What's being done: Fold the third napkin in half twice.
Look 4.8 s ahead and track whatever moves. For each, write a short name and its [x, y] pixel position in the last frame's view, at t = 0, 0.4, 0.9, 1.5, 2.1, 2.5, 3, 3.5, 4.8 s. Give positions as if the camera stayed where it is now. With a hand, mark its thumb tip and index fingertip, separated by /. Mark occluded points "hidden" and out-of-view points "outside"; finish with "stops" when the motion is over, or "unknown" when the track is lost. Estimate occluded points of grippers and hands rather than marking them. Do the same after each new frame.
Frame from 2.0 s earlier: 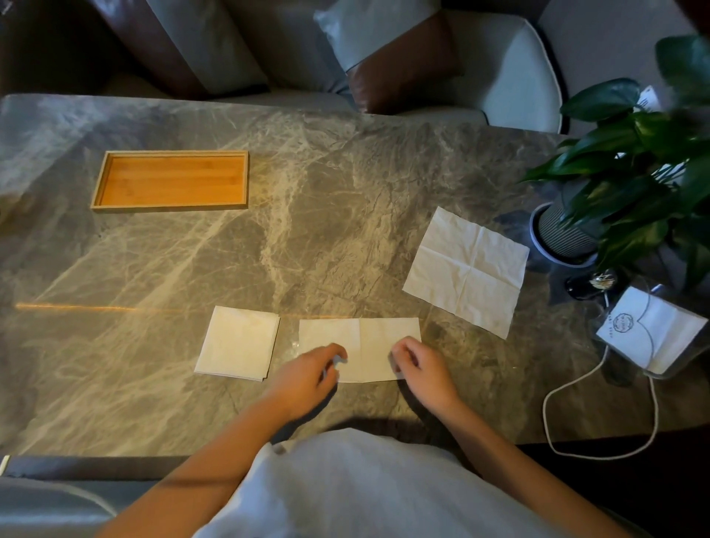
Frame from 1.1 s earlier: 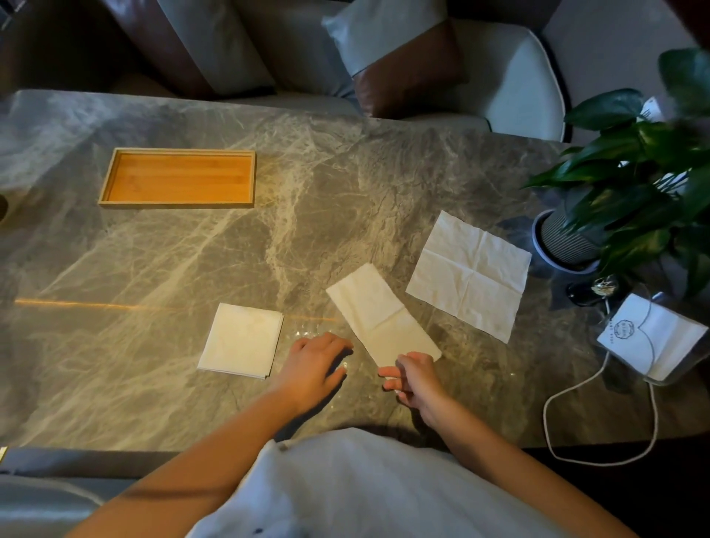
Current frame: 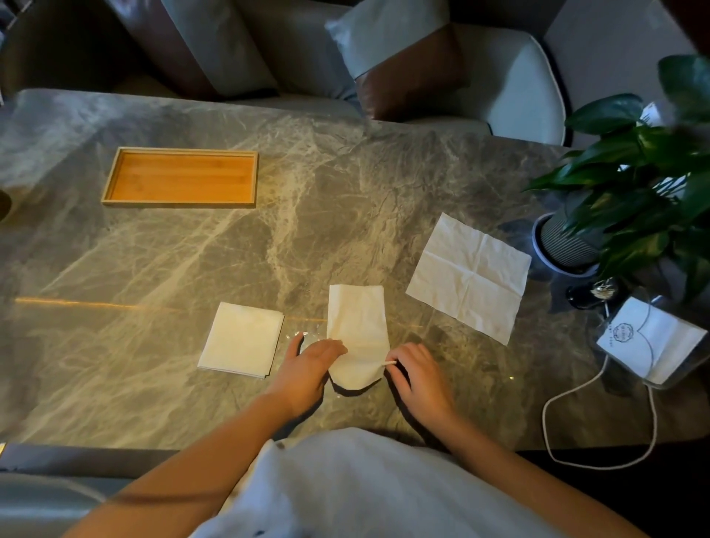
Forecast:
white paper napkin: [358, 336] [361, 346] [368, 349] [367, 351] [365, 353] [362, 353] [362, 353] [363, 353] [272, 351]
left hand: [317, 368]/[342, 344] [328, 358]/[347, 357] [327, 364]/[335, 372] [336, 365]/[334, 371] [335, 362]/[330, 342] [355, 371]/[357, 332] [337, 362]/[338, 326] [357, 377]/[339, 329] [235, 350]/[242, 356]
right hand: [387, 365]/[385, 364] [392, 378]/[384, 361] [392, 370]/[393, 374] [385, 368]/[389, 355] [387, 359]/[398, 344] [366, 367]/[368, 328] [377, 373]/[385, 326] [378, 372]/[386, 324] [297, 359]/[292, 353]

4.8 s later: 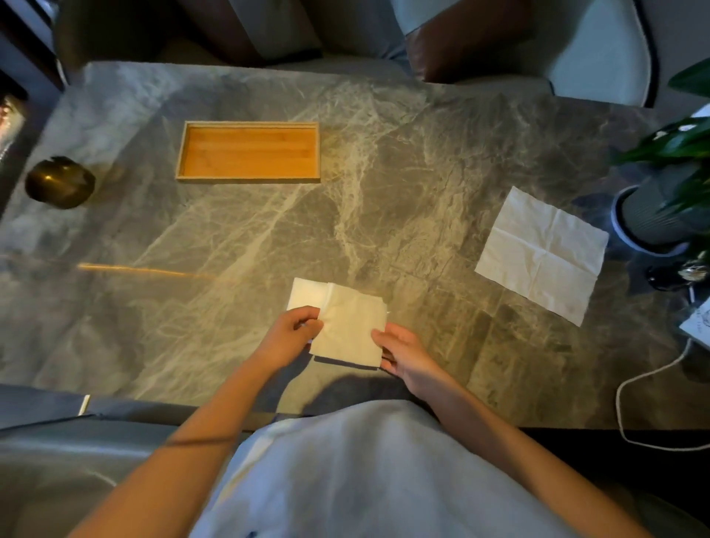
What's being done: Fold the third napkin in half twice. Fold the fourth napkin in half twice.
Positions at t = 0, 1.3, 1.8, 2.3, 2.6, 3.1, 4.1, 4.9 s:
white paper napkin: [349, 326] [317, 312] stops
left hand: [316, 325]/[322, 331] [285, 309]/[290, 304] [282, 310]/[288, 296] [307, 328]/[310, 291] [305, 335]/[301, 293] [303, 334]/[304, 293] [455, 321]/[441, 270] [494, 323]/[488, 283]
right hand: [372, 334]/[366, 328] [347, 332]/[350, 312] [349, 331]/[351, 311] [315, 328]/[322, 294] [322, 336]/[327, 298] [326, 340]/[332, 299] [492, 344]/[513, 313] [542, 349]/[561, 317]

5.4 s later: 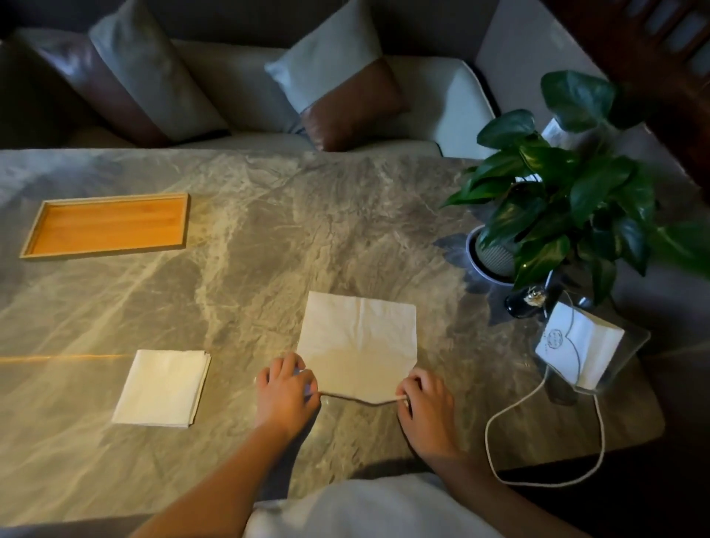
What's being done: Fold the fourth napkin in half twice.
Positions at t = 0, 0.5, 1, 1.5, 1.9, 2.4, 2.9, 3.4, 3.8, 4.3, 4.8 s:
white paper napkin: [358, 346] [330, 341] [335, 361] [347, 364] [345, 367] [344, 367] [342, 362] [347, 372] [348, 369] [338, 359] [347, 381]
left hand: [317, 390]/[313, 384] [292, 370]/[288, 375] [291, 383]/[284, 369] [291, 374]/[289, 381] [285, 378]/[284, 372] [340, 407]/[344, 374] [298, 393]/[297, 361] [314, 395]/[327, 369] [310, 398]/[330, 371] [311, 384]/[313, 387] [310, 394]/[307, 404]
right hand: [400, 405]/[399, 399] [362, 383]/[375, 355] [387, 378]/[384, 367] [402, 380]/[405, 363] [398, 379]/[409, 354] [367, 379]/[353, 347] [376, 392]/[375, 353] [369, 426]/[359, 401] [372, 397]/[371, 397] [360, 406]/[360, 375] [372, 399]/[370, 395]

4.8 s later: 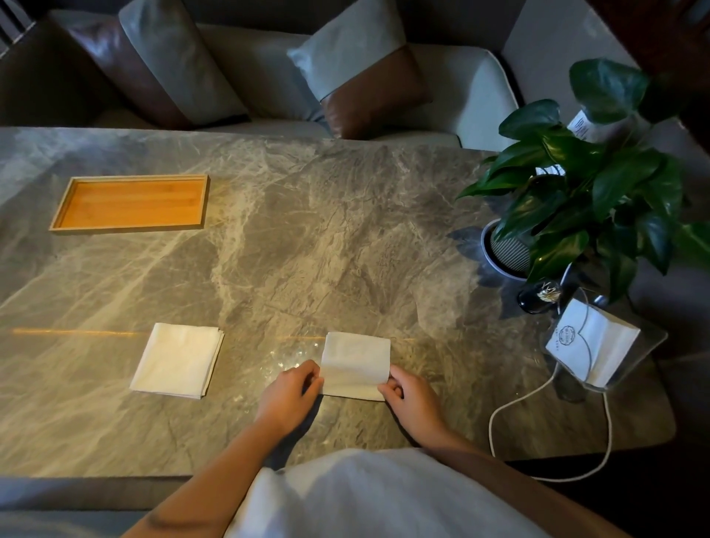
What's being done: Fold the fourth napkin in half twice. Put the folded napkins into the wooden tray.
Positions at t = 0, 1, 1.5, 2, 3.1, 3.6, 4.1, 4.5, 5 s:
white paper napkin: [355, 366] [358, 369] [357, 369] [357, 367] [260, 367] [180, 359] stops
left hand: [318, 376]/[315, 386] [337, 372]/[337, 340] [341, 397]/[328, 353] [348, 379]/[336, 374] [228, 369]/[241, 358] [143, 364]/[154, 365] [140, 362]/[154, 337] [149, 364]/[156, 336] [166, 374]/[174, 336]
right hand: [379, 385]/[377, 382] [377, 374]/[374, 341] [369, 398]/[369, 355] [366, 394]/[368, 356] [285, 381]/[288, 385] [201, 370]/[201, 372] [204, 366]/[212, 360] [206, 365]/[217, 353] [193, 371]/[197, 334]

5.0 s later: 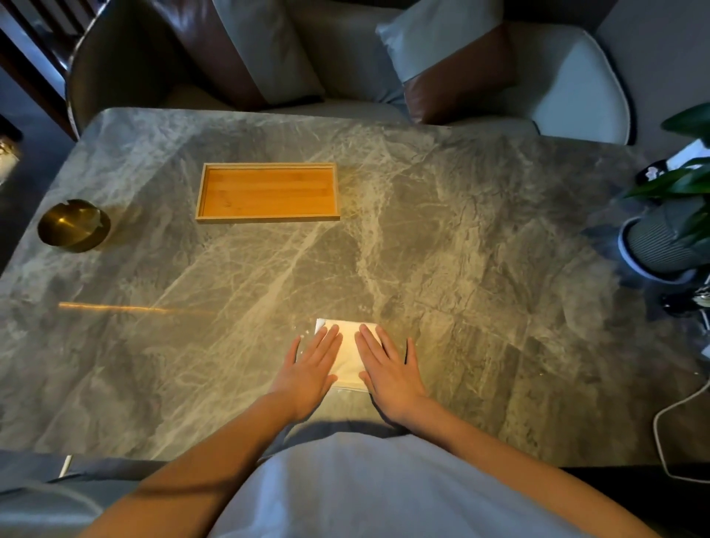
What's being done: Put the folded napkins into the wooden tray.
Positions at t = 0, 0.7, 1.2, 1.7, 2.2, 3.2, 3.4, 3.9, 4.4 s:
white paper napkin: [348, 355] [350, 352] [349, 352] [347, 331] [335, 253] [315, 189] [313, 188] stops
stack of folded white napkins: [348, 357] [350, 355] [349, 354] [347, 333] [335, 254] [315, 191] [313, 190] stops
left hand: [335, 368]/[338, 330] [338, 372]/[319, 327] [330, 358]/[337, 357] [329, 335]/[336, 325] [306, 258]/[308, 243] [302, 222]/[290, 190] [297, 217]/[286, 189] [294, 208]/[289, 195] [300, 229]/[288, 205]
right hand: [362, 366]/[359, 329] [369, 371]/[379, 328] [369, 372]/[377, 327] [377, 327]/[384, 317] [364, 259]/[352, 251] [340, 215]/[340, 197] [343, 217]/[338, 195] [338, 212]/[335, 192] [330, 229]/[333, 194]

